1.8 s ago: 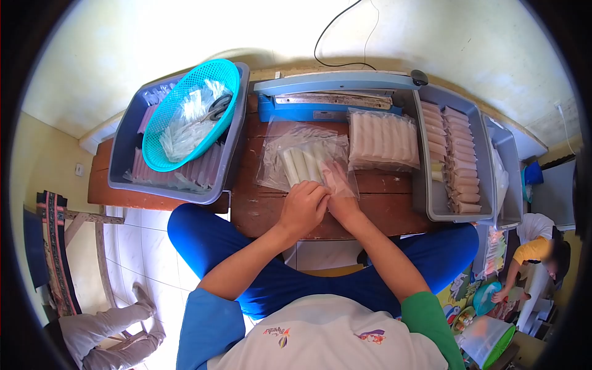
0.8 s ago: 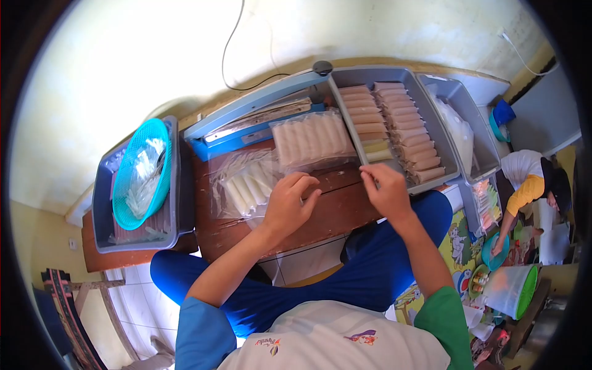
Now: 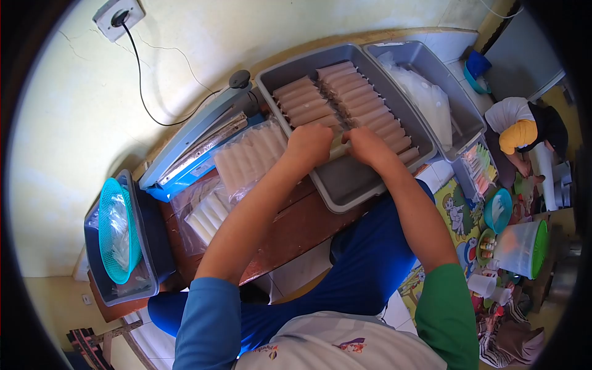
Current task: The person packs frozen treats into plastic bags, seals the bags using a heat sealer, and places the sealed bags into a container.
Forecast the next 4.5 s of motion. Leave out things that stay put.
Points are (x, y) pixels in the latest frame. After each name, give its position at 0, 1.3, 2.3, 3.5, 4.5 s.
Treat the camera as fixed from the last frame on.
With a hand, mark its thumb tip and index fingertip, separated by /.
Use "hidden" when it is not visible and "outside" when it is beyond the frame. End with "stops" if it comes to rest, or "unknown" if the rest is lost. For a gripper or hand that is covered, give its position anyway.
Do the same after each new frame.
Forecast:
pale cream ice pop: (338, 141) (341, 117) (245, 224) (260, 239) (235, 227)
left hand: (321, 152)/(322, 144) (342, 140)/(329, 135) (230, 228)/(235, 224) (243, 244)/(229, 229) (230, 241)/(226, 236)
right hand: (353, 148)/(346, 142) (352, 108)/(356, 89) (244, 228)/(243, 213) (274, 244)/(270, 235) (246, 244)/(239, 238)

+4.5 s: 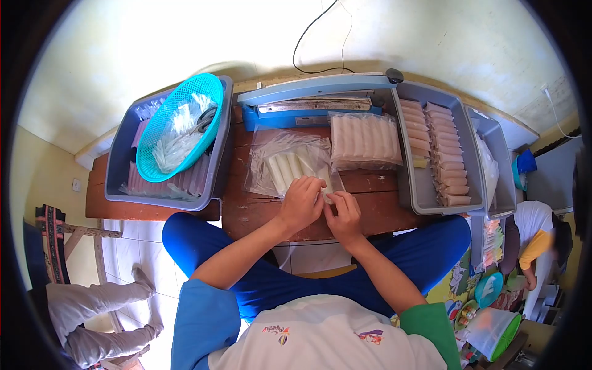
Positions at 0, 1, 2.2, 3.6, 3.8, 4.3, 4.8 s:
clear bag of pale ice pops: (294, 172) (296, 172) (290, 175) (285, 182) stops
pale cream ice pop: (325, 185) (320, 172) hidden hidden hidden hidden hidden
left hand: (320, 194)/(322, 187) (315, 204)/(322, 189) (309, 206)/(311, 197) (320, 220)/(321, 210) (354, 208)/(352, 198) (420, 167)/(420, 161) (417, 161)/(415, 158)
right hand: (329, 204)/(331, 195) (330, 195)/(326, 168) (317, 186)/(312, 169) (335, 218)/(330, 200) (376, 203)/(374, 188) (431, 162)/(430, 156) (427, 169)/(424, 159)

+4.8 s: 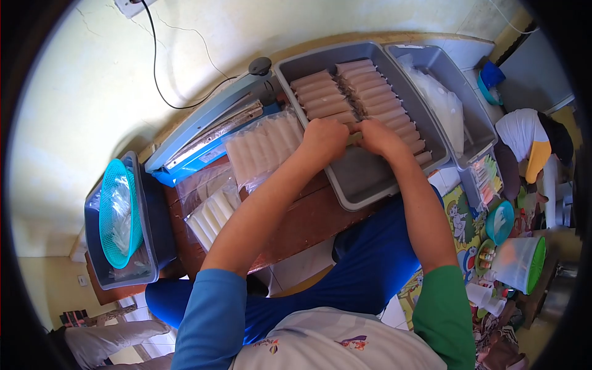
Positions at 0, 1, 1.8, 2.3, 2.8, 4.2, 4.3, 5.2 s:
yellowish ice pop: (353, 139) (353, 145) (359, 129) (312, 160) (251, 200) (245, 236) (245, 236) (240, 219)
left hand: (336, 144)/(335, 141) (338, 149)/(337, 148) (340, 140)/(341, 127) (294, 184)/(288, 167) (249, 232)/(241, 218) (235, 248)/(232, 246) stops
right hand: (359, 143)/(353, 132) (366, 147)/(362, 146) (375, 133)/(372, 121) (330, 157)/(328, 139) (249, 221)/(251, 188) (249, 261)/(245, 250) (249, 261)/(243, 249) (251, 241)/(234, 217)

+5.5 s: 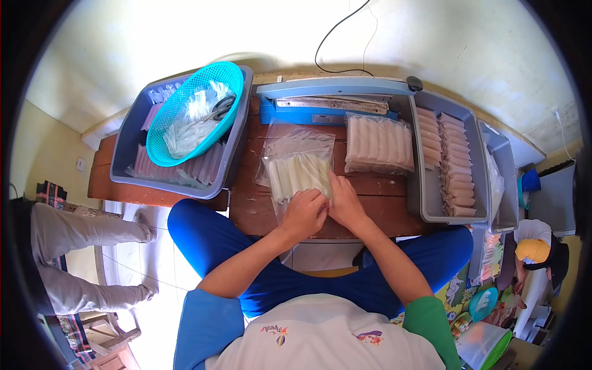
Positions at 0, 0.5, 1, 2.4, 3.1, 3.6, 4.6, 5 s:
clear bag of pink ice pops: (379, 143) (379, 143) (379, 141) (367, 142) (405, 146) (437, 182) (421, 189) (423, 189)
left hand: (324, 209)/(325, 206) (324, 209)/(324, 206) (349, 170)/(342, 154) (357, 141)/(347, 130) (397, 132)/(396, 118) (441, 159)/(448, 148) (434, 162)/(438, 162) (432, 161)/(431, 158)
right hand: (328, 199)/(331, 172) (327, 197)/(330, 171) (395, 166)/(397, 147) (396, 151)/(411, 131) (442, 157)/(449, 139) (462, 199)/(462, 192) (435, 199)/(436, 196) (451, 168)/(451, 161)

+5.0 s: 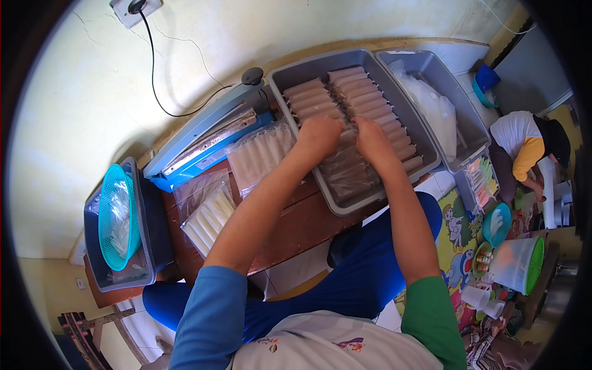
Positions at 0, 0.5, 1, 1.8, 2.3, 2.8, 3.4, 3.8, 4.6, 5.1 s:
pink ice pop: hidden (324, 127) (324, 127) (324, 127) (324, 127) (324, 127) (322, 130) (325, 129) (369, 101) (367, 93)
left hand: (330, 137)/(329, 133) (334, 156)/(332, 153) (334, 156)/(330, 154) (335, 153)/(330, 148) (334, 155)/(330, 150) (332, 156)/(330, 149) (334, 156)/(330, 153) (333, 157)/(329, 150) (354, 116)/(347, 94) (347, 105)/(347, 99)
right hand: (358, 131)/(356, 122) (350, 141)/(351, 144) (343, 140)/(348, 139) (337, 139)/(345, 124) (337, 134)/(346, 115) (339, 130)/(340, 106) (340, 132)/(336, 122) (345, 130)/(341, 122) (391, 101)/(387, 95) (381, 88)/(385, 81)

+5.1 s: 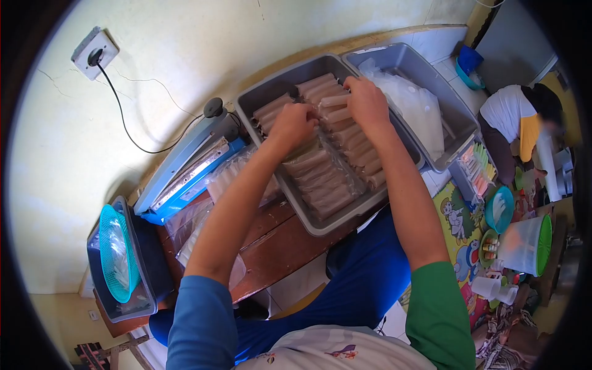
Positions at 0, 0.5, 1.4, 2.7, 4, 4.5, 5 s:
left hand: (315, 119)/(315, 112) (290, 147)/(293, 145) (290, 147)/(286, 143) (294, 160)/(294, 154) (291, 166)/(298, 154) (290, 160)/(294, 157) (292, 160)/(291, 154)
right hand: (348, 94)/(351, 86) (319, 140)/(320, 139) (317, 132)/(317, 133) (315, 155)/(312, 155) (325, 172)/(306, 146) (324, 157)/(323, 153) (335, 157)/(334, 151)

